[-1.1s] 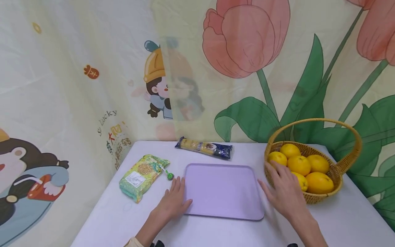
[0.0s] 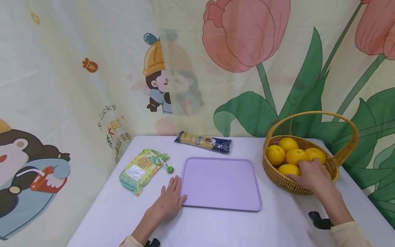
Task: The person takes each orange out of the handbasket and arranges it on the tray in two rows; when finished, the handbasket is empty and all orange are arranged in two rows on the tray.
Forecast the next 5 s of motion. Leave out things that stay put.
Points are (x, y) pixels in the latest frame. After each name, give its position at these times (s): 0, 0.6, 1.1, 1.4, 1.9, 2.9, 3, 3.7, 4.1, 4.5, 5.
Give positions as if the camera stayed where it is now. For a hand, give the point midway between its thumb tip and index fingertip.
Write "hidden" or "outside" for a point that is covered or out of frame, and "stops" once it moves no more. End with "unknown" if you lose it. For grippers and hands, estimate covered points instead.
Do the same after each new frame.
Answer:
orange: (289, 171) (289, 170) (280, 159) (254, 157) (209, 162) (196, 158) stops
right hand: (293, 174) (292, 170) (284, 157) (256, 151) (209, 157) (192, 153) (192, 153) (194, 155) (198, 152) (224, 161) (293, 158)

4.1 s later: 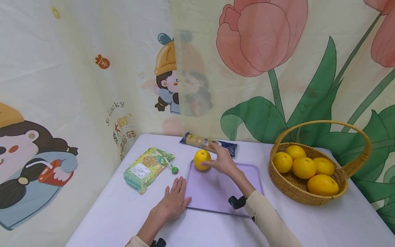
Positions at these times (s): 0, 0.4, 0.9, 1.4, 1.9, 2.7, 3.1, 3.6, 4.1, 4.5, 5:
orange: (323, 185) (323, 185) (323, 185) (323, 185) (324, 184) (326, 171) (306, 158) (258, 149) (230, 155) (227, 161) (228, 162)
right hand: (204, 154) (232, 164) (302, 165) (326, 175) (325, 183) (328, 166) (309, 151) (257, 143) (229, 151) (225, 156) (225, 158)

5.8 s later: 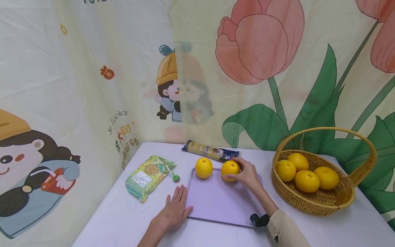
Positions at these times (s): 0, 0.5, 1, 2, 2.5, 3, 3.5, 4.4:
orange: (307, 181) (307, 181) (307, 181) (307, 181) (307, 179) (307, 180) (308, 180) (308, 166)
right hand: (228, 167) (235, 162) (268, 165) (313, 173) (310, 176) (310, 177) (312, 176) (313, 162)

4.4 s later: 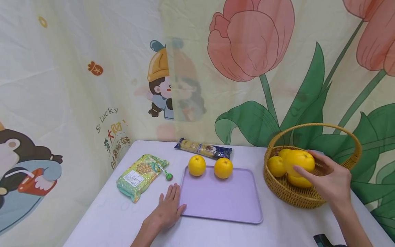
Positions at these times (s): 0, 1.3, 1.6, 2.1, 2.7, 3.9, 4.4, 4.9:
orange: (299, 163) (249, 168) stops
right hand: (303, 158) (249, 164) stops

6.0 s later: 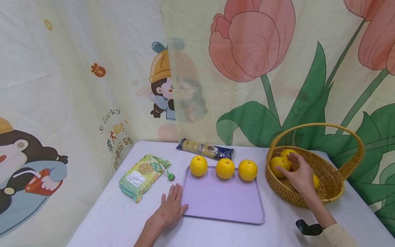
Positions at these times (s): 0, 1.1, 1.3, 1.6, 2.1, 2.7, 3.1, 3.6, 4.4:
orange: (279, 166) (278, 165) (279, 166) (279, 166) (280, 165) (284, 161) (262, 161) (219, 168) (196, 184)
right hand: (284, 160) (283, 165) (282, 165) (282, 165) (282, 164) (287, 160) (264, 160) (218, 166) (194, 182)

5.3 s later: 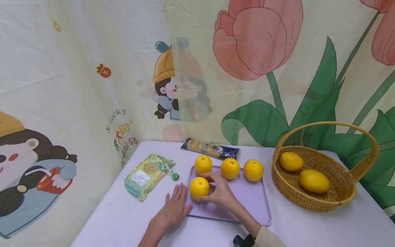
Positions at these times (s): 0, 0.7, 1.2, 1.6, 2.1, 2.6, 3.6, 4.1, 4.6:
orange: (314, 181) (314, 181) (314, 181) (314, 181) (314, 181) (312, 178) (308, 175) (288, 178) (256, 184)
right hand: (198, 187) (202, 184) (239, 175) (290, 165) (312, 169) (312, 177) (310, 173) (288, 175) (252, 180)

